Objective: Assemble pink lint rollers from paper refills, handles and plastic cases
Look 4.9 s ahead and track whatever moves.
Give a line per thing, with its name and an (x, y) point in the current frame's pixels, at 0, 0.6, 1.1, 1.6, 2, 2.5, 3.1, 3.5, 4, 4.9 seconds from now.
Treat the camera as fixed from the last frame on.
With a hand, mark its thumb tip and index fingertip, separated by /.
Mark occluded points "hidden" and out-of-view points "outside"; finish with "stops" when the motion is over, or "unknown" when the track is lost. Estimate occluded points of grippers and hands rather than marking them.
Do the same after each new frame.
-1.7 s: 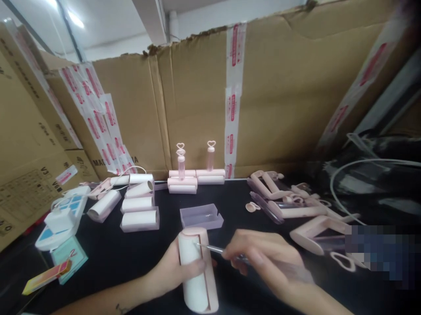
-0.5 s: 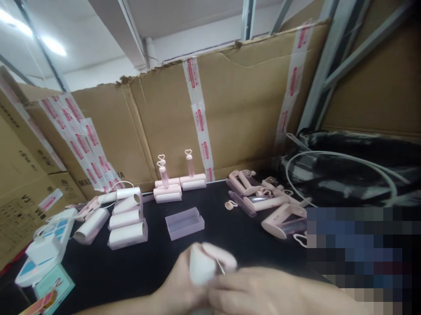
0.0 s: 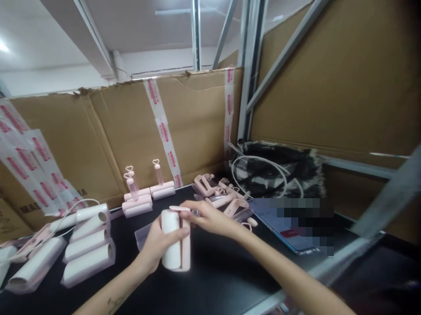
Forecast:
clear-handled screwdriver: (197, 213) (213, 184) (160, 203) (162, 201) (164, 200) (167, 199) (169, 183) (170, 182) (168, 186) (154, 200)
white paper roll: (171, 239) (154, 220) (146, 215) (134, 211) (147, 211) (122, 199) (153, 230) (151, 223) (42, 287) (40, 280)
pink roller frame: (186, 240) (210, 205) hidden hidden hidden hidden hidden hidden hidden hidden
clear purple plastic case: (144, 236) (144, 236) (144, 236) (144, 236) (144, 236) (144, 236) (153, 240) (151, 241) (49, 297) (45, 291)
round pink end cap: hidden (157, 211) (152, 213) (148, 226) (142, 244) (142, 244) hidden hidden hidden hidden
round pink end cap: hidden hidden hidden hidden (145, 176) (157, 236) hidden hidden hidden hidden
white paper roll: (138, 209) (138, 209) (138, 209) (138, 209) (138, 209) (138, 209) (138, 209) (138, 209) (138, 209) (147, 234)
pink roller frame: (137, 201) (137, 201) (137, 201) (137, 201) (137, 201) (137, 201) (137, 201) (137, 201) (137, 201) (149, 221)
clear purple plastic case: (138, 212) (138, 212) (138, 212) (138, 212) (138, 212) (138, 212) (138, 212) (138, 212) (138, 212) (144, 241)
pink heart-loop handle cap: (130, 178) (130, 178) (130, 178) (130, 178) (130, 178) (130, 178) (130, 178) (130, 178) (130, 178) (148, 188)
left hand: (191, 229)/(184, 216) (166, 222)/(156, 214) (153, 219)/(150, 209) (144, 216)/(137, 205) (151, 208)/(147, 196) (124, 194)/(114, 181) (165, 241)/(155, 212) (153, 239)/(146, 222) (39, 312)/(28, 278) (154, 252)/(139, 203)
right hand: (182, 214)/(179, 215) (206, 185)/(210, 178) (150, 211)/(150, 209) (154, 200)/(154, 203) (140, 177)/(139, 175) (158, 202)/(159, 203) (174, 187)/(171, 185) (174, 187)/(173, 186) (172, 190)/(170, 187) (140, 211)/(139, 204)

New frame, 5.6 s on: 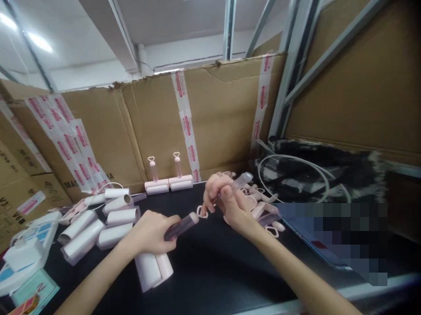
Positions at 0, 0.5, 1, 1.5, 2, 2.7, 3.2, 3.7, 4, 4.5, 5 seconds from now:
clear-handled screwdriver: (238, 183) (214, 266) (252, 184) (201, 194) (226, 185) hidden hidden (225, 268) (208, 232) (204, 226) (253, 236)
white paper roll: (148, 270) (129, 247) (160, 236) (188, 226) (178, 201) (173, 304) (171, 280) (177, 248) (181, 220) (174, 225) (168, 234)
pink roller frame: (163, 263) (172, 246) (180, 231) (187, 217) (188, 193) (197, 300) (188, 275) (190, 245) (191, 221) (187, 223) (231, 212)
clear purple plastic case: (143, 273) (124, 249) (156, 239) (187, 230) (171, 217) (172, 211) stops
pink heart-loop handle cap: (199, 214) (199, 258) (246, 181) hidden hidden hidden hidden hidden hidden hidden hidden
left hand: (172, 235)/(174, 229) (169, 265)/(172, 256) (167, 234)/(160, 233) (185, 227)/(173, 195) (161, 210)/(156, 195) outside/(183, 291) (186, 268)/(178, 250) (192, 240)/(182, 224) (196, 209)/(185, 200) (191, 217)/(182, 205) (173, 249)/(164, 219)
right hand: (223, 187)/(213, 196) (211, 283)/(216, 285) (252, 181)/(242, 184) (191, 203)/(189, 188) (212, 186)/(203, 181) outside/(199, 314) unknown

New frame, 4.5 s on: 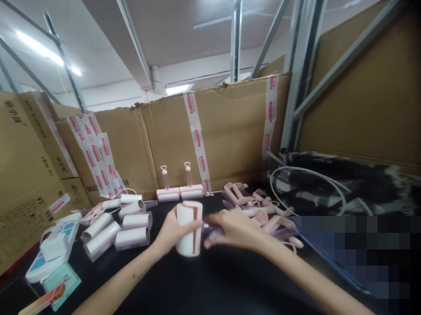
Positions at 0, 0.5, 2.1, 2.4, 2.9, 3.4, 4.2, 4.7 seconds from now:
clear-handled screwdriver: (214, 233) (260, 244) hidden (214, 197) (200, 196) (190, 190) (175, 220) (162, 244)
white paper roll: (185, 230) (179, 239) (186, 232) (188, 228) (181, 205) (175, 199) (182, 191) (171, 184)
pink roller frame: (198, 229) (241, 221) (250, 226) hidden hidden hidden hidden hidden
round pink end cap: hidden (184, 235) hidden hidden (190, 203) (183, 199) (185, 232) (186, 262)
round pink end cap: hidden hidden hidden hidden hidden hidden (187, 170) (180, 203)
left hand: (202, 221)/(193, 211) (185, 252)/(176, 224) (229, 196)/(226, 192) (190, 243)/(191, 232) (175, 213)/(183, 199) (168, 203)/(178, 196) (185, 195)/(179, 182) (175, 187)/(167, 175)
right hand: (206, 233)/(210, 226) (250, 235)/(256, 237) (245, 190)/(250, 190) (205, 195)/(208, 203) (191, 200)/(191, 199) (184, 196)/(183, 197) (192, 165)/(184, 168) (177, 230)/(177, 226)

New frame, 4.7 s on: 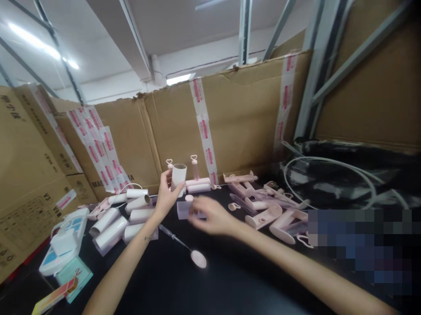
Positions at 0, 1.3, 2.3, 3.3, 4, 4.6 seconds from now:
white paper roll: (178, 179) (181, 188) (118, 270) (110, 252) stops
clear purple plastic case: (187, 210) (187, 210) (120, 278) (112, 262) stops
white paper roll: (199, 187) (199, 187) (199, 187) (197, 189) (220, 189) (200, 224)
pink roller frame: (198, 181) (198, 181) (198, 181) (199, 185) (228, 187) (207, 219)
clear purple plastic case: (199, 190) (199, 190) (199, 190) (196, 192) (197, 210) (197, 228)
pink heart-loop handle cap: (194, 159) (194, 159) (194, 159) hidden (239, 215) (240, 205)
translucent purple handle tube: (196, 171) (196, 171) (196, 171) hidden (230, 203) (224, 207)
left hand: (184, 182)/(174, 170) (183, 194)/(179, 179) (116, 280)/(114, 254) (198, 209)/(187, 186) (232, 194)/(232, 188) (220, 214)/(218, 211)

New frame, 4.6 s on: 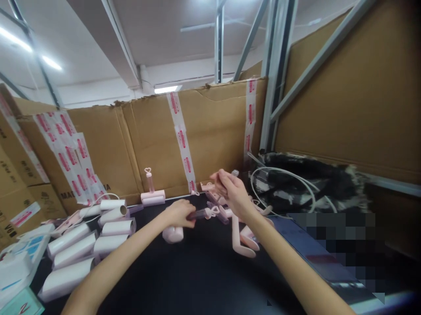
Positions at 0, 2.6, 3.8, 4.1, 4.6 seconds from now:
white paper roll: (173, 234) (163, 252) (175, 245) stops
pink roller frame: (180, 227) (169, 244) (186, 246) stops
clear purple plastic case: (171, 237) (159, 252) (172, 247) stops
pink heart-loop handle cap: (212, 212) (201, 231) hidden hidden hidden
translucent purple handle tube: (198, 214) (190, 236) (130, 264) hidden hidden
left hand: (193, 222)/(192, 218) (191, 255)/(187, 225) (138, 263)/(140, 254) (209, 209)/(212, 197) (184, 236)/(174, 221)
right hand: (221, 170)/(216, 183) (207, 253)/(220, 262) unknown

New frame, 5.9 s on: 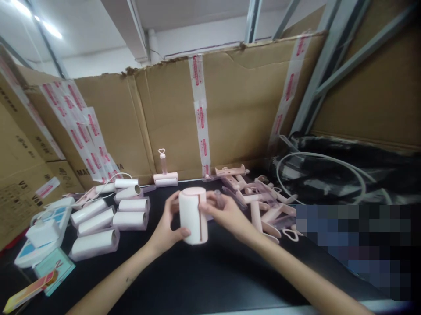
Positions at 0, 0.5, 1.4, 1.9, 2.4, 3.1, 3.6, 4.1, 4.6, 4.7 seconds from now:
clear-handled screwdriver: (230, 198) (235, 217) (230, 243) (226, 224) (245, 195) (226, 195) (224, 195) (217, 195) (227, 190) (225, 182)
white paper roll: (190, 218) (190, 244) (182, 235) (190, 199) (194, 190) (194, 198) (198, 199) (198, 201) (188, 188) (190, 186)
pink roller frame: (203, 216) (204, 246) (194, 236) (210, 212) (221, 201) (211, 211) (211, 211) (211, 211) (213, 204) (213, 200)
clear purple plastic case: (176, 207) (204, 216) stops
left hand: (193, 229)/(181, 196) (208, 243)/(202, 235) (196, 224)/(190, 220) (209, 194)/(199, 192) (207, 199)/(195, 189) (199, 205)/(192, 195) (200, 207)/(193, 196) (198, 206)/(195, 198) (193, 181)/(190, 179) (196, 182)/(192, 179)
right hand: (199, 205)/(197, 201) (237, 199)/(225, 216) (206, 222)/(186, 214) (211, 202)/(201, 194) (231, 184)/(219, 181) (208, 195)/(204, 192) (211, 196)/(207, 192) (211, 201)/(207, 196) (219, 186)/(222, 187) (221, 181)/(220, 181)

